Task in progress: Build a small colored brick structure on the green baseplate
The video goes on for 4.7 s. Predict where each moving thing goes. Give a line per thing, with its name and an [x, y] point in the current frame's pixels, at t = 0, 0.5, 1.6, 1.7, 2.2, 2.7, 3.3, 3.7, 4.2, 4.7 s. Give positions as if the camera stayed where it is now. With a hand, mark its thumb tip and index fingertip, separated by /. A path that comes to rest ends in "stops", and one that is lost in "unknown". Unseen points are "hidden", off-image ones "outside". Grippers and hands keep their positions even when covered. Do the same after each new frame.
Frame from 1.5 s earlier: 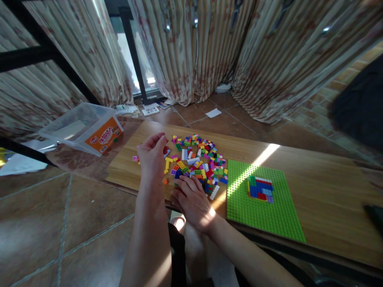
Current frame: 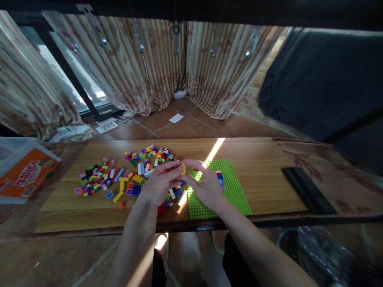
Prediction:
yellow brick: [184, 169] [216, 175] [225, 182] [225, 183] [225, 185] stops
left hand: [186, 169]/[187, 165] [217, 174]/[214, 172] [210, 172]/[206, 171] [209, 172]/[206, 171] [210, 173]/[207, 171] [210, 173]/[208, 171] [209, 173]/[208, 171] [177, 154]/[174, 154] [156, 160]/[156, 160] [151, 162]/[153, 162]
right hand: [184, 177]/[183, 163] [216, 182]/[211, 169] [227, 188]/[222, 173] [228, 186]/[224, 172] [225, 181]/[224, 184] [223, 181]/[225, 185] [224, 181]/[228, 187] [216, 170]/[215, 178] [188, 187]/[185, 188] [171, 203]/[165, 203]

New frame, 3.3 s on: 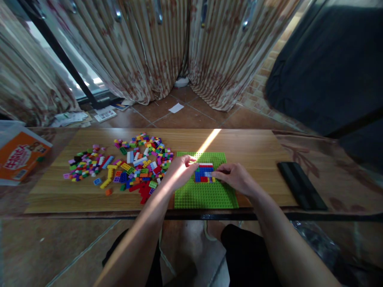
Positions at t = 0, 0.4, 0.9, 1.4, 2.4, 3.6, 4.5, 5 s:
small purple square brick: [150, 191] [150, 191] [150, 191] [148, 195] [179, 166] [210, 171] [207, 175] [207, 176]
left hand: [198, 165]/[197, 163] [162, 144]/[161, 144] [140, 148]/[141, 149] [135, 151]/[138, 151] [162, 155]/[162, 153] [196, 168]/[197, 163] [195, 169]/[196, 166] [194, 170]/[195, 166]
right hand: [212, 173]/[216, 180] [202, 162]/[202, 170] [174, 178]/[172, 179] [156, 193]/[149, 192] [180, 169]/[178, 165] [209, 176]/[208, 175] [211, 182]/[208, 181] [211, 181]/[209, 181]

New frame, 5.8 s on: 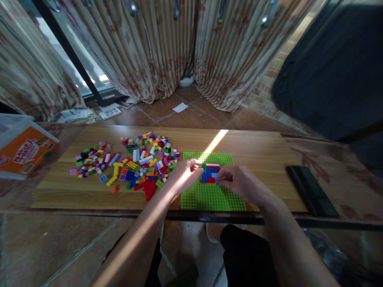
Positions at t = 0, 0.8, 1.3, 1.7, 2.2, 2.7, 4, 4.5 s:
long white brick: [175, 190] [175, 190] [175, 190] [175, 190] [175, 190] [175, 190] [195, 160] [205, 160]
left hand: [202, 170]/[202, 166] [202, 172]/[202, 165] [201, 171]/[202, 165] [192, 159]/[194, 155] [178, 151]/[180, 148] [160, 147]/[161, 144] [196, 163]/[199, 160] [208, 164]/[207, 161]
right hand: [220, 183]/[219, 183] [213, 179]/[223, 183] [220, 166]/[230, 177] [205, 159]/[206, 152] [193, 167]/[197, 155] [192, 169]/[196, 159] [192, 169]/[193, 154] [206, 171]/[203, 156]

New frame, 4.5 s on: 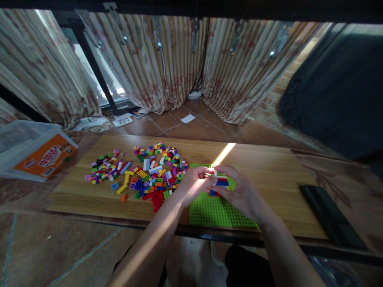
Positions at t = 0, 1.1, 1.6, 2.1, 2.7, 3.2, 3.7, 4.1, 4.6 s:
long white brick: [215, 174] [228, 181] stops
left hand: [218, 178]/[216, 175] [218, 174]/[224, 167] [223, 175]/[225, 168] [227, 178]/[225, 169] [207, 163]/[208, 158] [156, 149]/[156, 146] [123, 152]/[123, 149] [107, 154]/[109, 152] [108, 155]/[110, 153]
right hand: [215, 185]/[213, 169] [229, 190]/[225, 176] [230, 191]/[224, 175] [229, 190]/[225, 171] [239, 171]/[236, 165] [203, 176]/[199, 175] [164, 188]/[160, 185] [145, 200]/[143, 199] [145, 198]/[144, 199]

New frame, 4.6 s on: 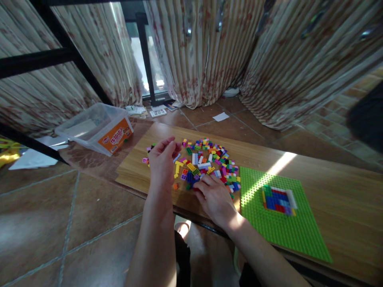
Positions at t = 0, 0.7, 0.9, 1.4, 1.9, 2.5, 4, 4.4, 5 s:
long red brick: hidden hidden hidden [236, 163] [257, 174] [285, 186] [294, 195] stops
left hand: [177, 143]/[175, 141] [191, 143]/[187, 141] [196, 144]/[191, 142] [227, 156]/[221, 153] [257, 168]/[255, 165] [282, 181]/[283, 168] [284, 186]/[285, 178] [293, 188]/[290, 180] [296, 190]/[295, 182]
right hand: [196, 190]/[193, 190] [199, 185]/[197, 186] [199, 185]/[198, 187] [235, 167]/[231, 162] [258, 176]/[251, 169] [285, 195]/[287, 173] [300, 200]/[296, 180] [298, 196]/[289, 190] [294, 202]/[289, 191]

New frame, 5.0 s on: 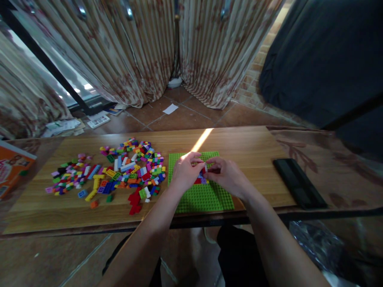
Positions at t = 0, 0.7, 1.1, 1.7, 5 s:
left hand: [204, 164]/[203, 157] [202, 165]/[203, 158] [170, 153]/[171, 147] [98, 152]/[99, 148] outside/[20, 168]
right hand: [205, 175]/[203, 166] [205, 176]/[203, 166] [204, 157]/[203, 156] [133, 221]/[133, 222] [98, 156]/[99, 156]

